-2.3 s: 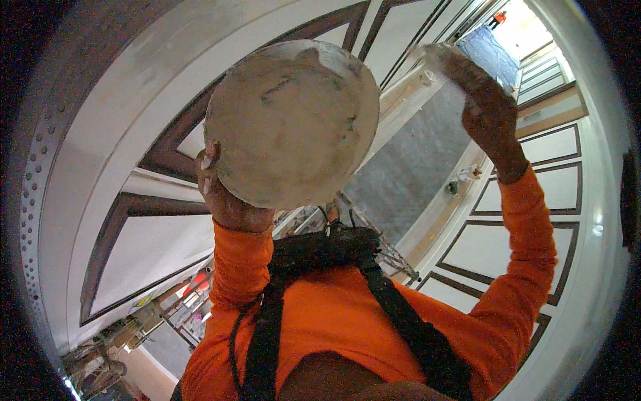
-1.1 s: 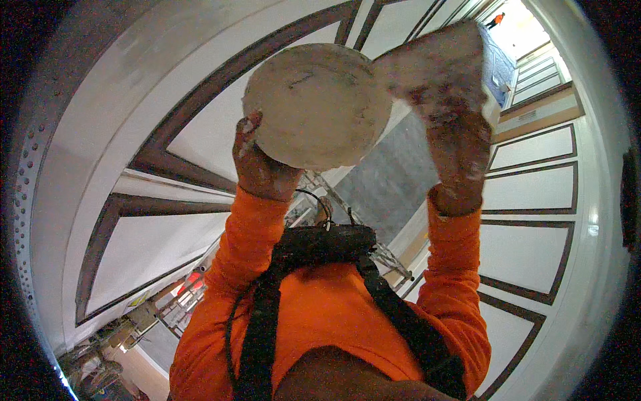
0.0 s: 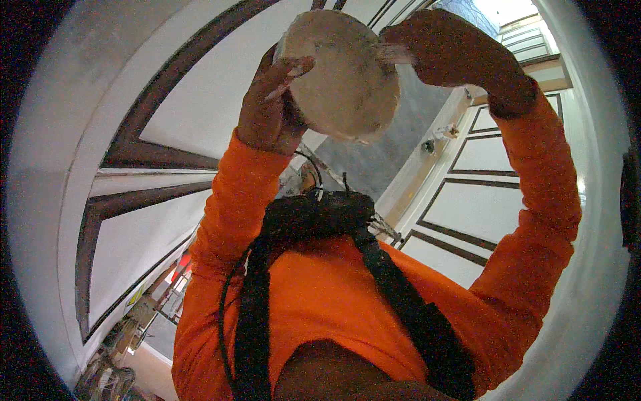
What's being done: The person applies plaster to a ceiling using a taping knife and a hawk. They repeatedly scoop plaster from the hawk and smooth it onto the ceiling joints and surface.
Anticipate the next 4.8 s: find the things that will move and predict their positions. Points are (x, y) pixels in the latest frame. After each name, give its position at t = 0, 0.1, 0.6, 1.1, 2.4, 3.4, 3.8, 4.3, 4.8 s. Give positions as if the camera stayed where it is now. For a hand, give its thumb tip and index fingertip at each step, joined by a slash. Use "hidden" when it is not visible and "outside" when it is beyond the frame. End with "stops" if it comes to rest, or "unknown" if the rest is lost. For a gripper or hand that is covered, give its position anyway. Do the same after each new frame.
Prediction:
round plaster bowl: (339, 76) (337, 75) (315, 79) (281, 69) outside outside outside outside outside
flat plaster scraper blade: (393, 53) (382, 66) (383, 105) (334, 68) hidden hidden hidden hidden outside
left hand: (299, 61)/(304, 41) (300, 59)/(307, 43) (288, 63)/(303, 57) (239, 66)/(258, 47) outside outside outside outside outside
right hand: (422, 56)/(386, 43) (409, 62)/(376, 56) (352, 72)/(340, 74) (352, 44)/(325, 32) unknown

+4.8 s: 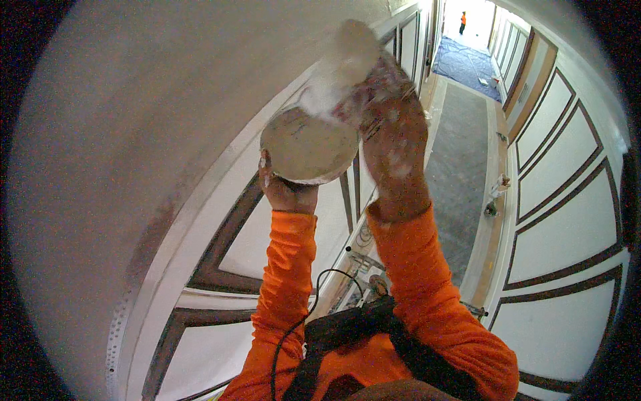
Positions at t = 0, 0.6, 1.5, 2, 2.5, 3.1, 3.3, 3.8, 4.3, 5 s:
round plaster bowl: (309, 143) (308, 113) (276, 190) (301, 217) (327, 207) (301, 202) (291, 163) (289, 139) (315, 110) (284, 142)
flat plaster scraper blade: (343, 72) (358, 61) (310, 192) (382, 181) (375, 207) (339, 179) (322, 113) (321, 115) (356, 48) (300, 64)
left hand: (266, 156)/(278, 130) (282, 118)/(293, 100) (243, 214)/(252, 185) (264, 239)/(273, 211) (301, 209)/(306, 190) (272, 200)/(285, 184) (254, 171)/(271, 150) (263, 138)/(282, 119) (279, 112)/(296, 95) (262, 140)/(278, 124)
right hand: (370, 97)/(368, 62) (372, 77)/(369, 66) (330, 216)/(310, 205) (402, 196)/(380, 188) (369, 191)/(366, 185) (340, 165)/(334, 157) (338, 129)/(331, 100) (352, 107)/(351, 89) (329, 68)/(341, 35) (301, 94)/(300, 58)

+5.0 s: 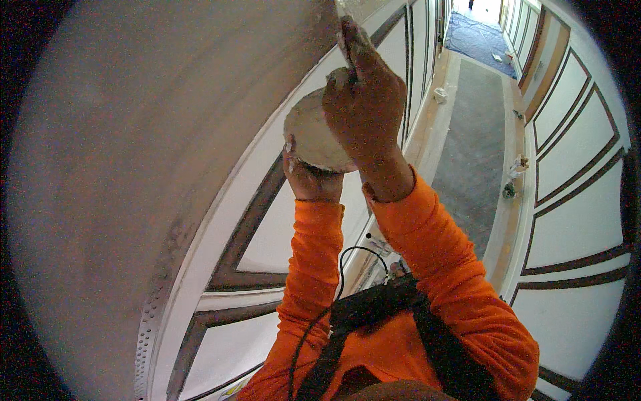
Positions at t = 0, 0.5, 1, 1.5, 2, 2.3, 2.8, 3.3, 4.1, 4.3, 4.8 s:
round plaster bowl: (316, 132) (343, 140) (294, 195) (334, 230) (348, 243) (332, 230) (339, 213) (354, 219) (408, 53) (384, 60) (369, 53)
flat plaster scraper blade: (345, 30) (244, 84) (347, 123) (328, 194) (342, 223) (353, 212) (402, 204) (386, 203) (374, 18) (431, 6) outside
left hand: (288, 133)/(306, 110) (261, 185)/(279, 154) (247, 230)/(259, 185) (293, 244)/(298, 212) (290, 241)/(307, 220) (296, 242)/(302, 212) (338, 219)/(321, 204) (328, 224)/(331, 205) (347, 61)/(361, 46) (353, 61)/(368, 46) (344, 46)/(355, 30)
right hand: (346, 72)/(345, 21) (248, 182)/(229, 115) (378, 167)/(367, 135) (350, 199)/(335, 182) (360, 221)/(339, 218) (360, 193)/(346, 193) (377, 207)/(373, 199) (381, 179)/(367, 174) (381, 61)/(393, 28) (424, 45)/(425, 22) (411, 21)/outside

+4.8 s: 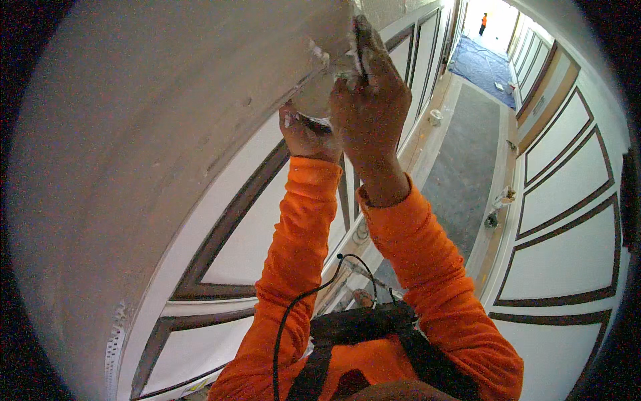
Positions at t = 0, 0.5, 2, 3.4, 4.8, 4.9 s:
round plaster bowl: (317, 98) (344, 172) (277, 332) (277, 330) (247, 325) (247, 325)
flat plaster scraper blade: (357, 38) (218, 117) (296, 344) (299, 345) (307, 301) (310, 296)
left hand: (288, 91)/(305, 70) (240, 205)/(261, 174) (236, 338)/(249, 316) (239, 344)/(251, 317) (211, 340)/(220, 309) (211, 341)/(219, 310)
right hand: (353, 70)/(359, 18) (237, 202)/(210, 145) (380, 285)/(318, 234) (380, 273)/(306, 235) (355, 320)/(313, 325) (359, 316)/(316, 321)

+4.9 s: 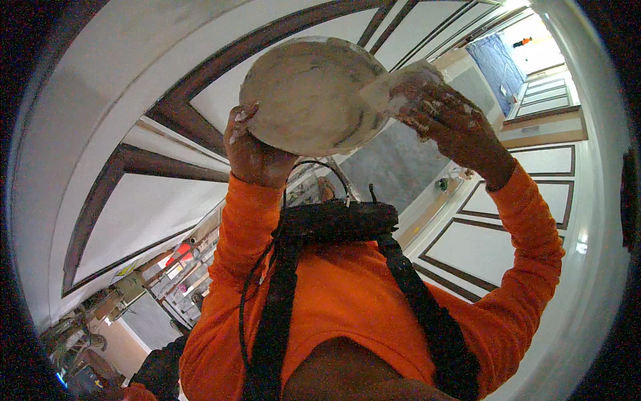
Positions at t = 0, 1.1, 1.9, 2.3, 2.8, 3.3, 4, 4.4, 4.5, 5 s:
round plaster bowl: (316, 95) (321, 80) (358, 87) (343, 101) (323, 95) (399, 40) outside outside outside outside
flat plaster scraper blade: (399, 88) (423, 63) (396, 66) (404, 113) (366, 113) (474, 43) outside (525, 2) (523, 0) outside
left hand: (247, 110)/(273, 76) (262, 90)/(280, 64) (309, 82)/(321, 58) (305, 85)/(320, 79) (309, 91)/(304, 76) (365, 24)/(378, 16) outside outside outside outside
right hand: (431, 127)/(402, 110) (438, 86)/(430, 52) (422, 76)/(404, 66) (395, 104)/(380, 95) (381, 85)/(351, 82) (508, 66)/(493, 39) outside (515, 7)/(528, 3) (511, 2)/outside outside

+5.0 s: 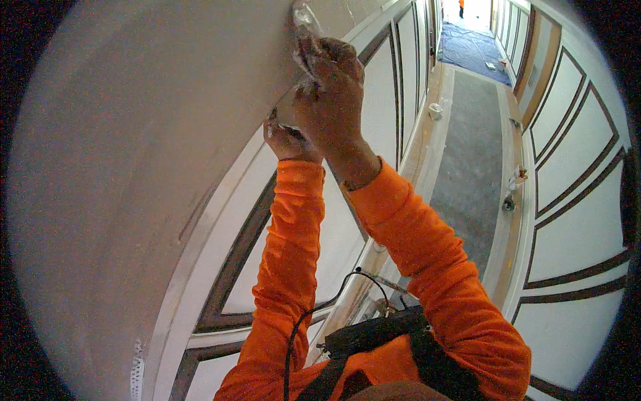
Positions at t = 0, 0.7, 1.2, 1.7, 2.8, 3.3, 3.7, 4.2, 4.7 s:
round plaster bowl: (287, 112) (287, 161) (286, 150) (251, 209) (233, 193) (242, 231) (234, 242) (283, 209) (239, 243)
flat plaster scraper blade: (307, 35) (167, 225) (338, 70) (267, 176) (213, 141) (307, 138) (232, 221) (216, 245) (188, 201)
left hand: (270, 106)/(286, 83) (229, 213)/(243, 176) (247, 167)/(260, 142) (226, 225)/(237, 189) (233, 222)/(244, 189) (215, 260)/(224, 230) (214, 259)/(219, 228) (228, 253)/(236, 226) (217, 275)/(223, 242)
right hand: (309, 87)/(300, 47) (232, 274)/(192, 238) (355, 78)/(349, 58) (316, 198)/(322, 167) (240, 212)/(218, 158) (334, 160)/(328, 129) (259, 254)/(267, 214) (228, 277)/(213, 267) (228, 253)/(195, 216)

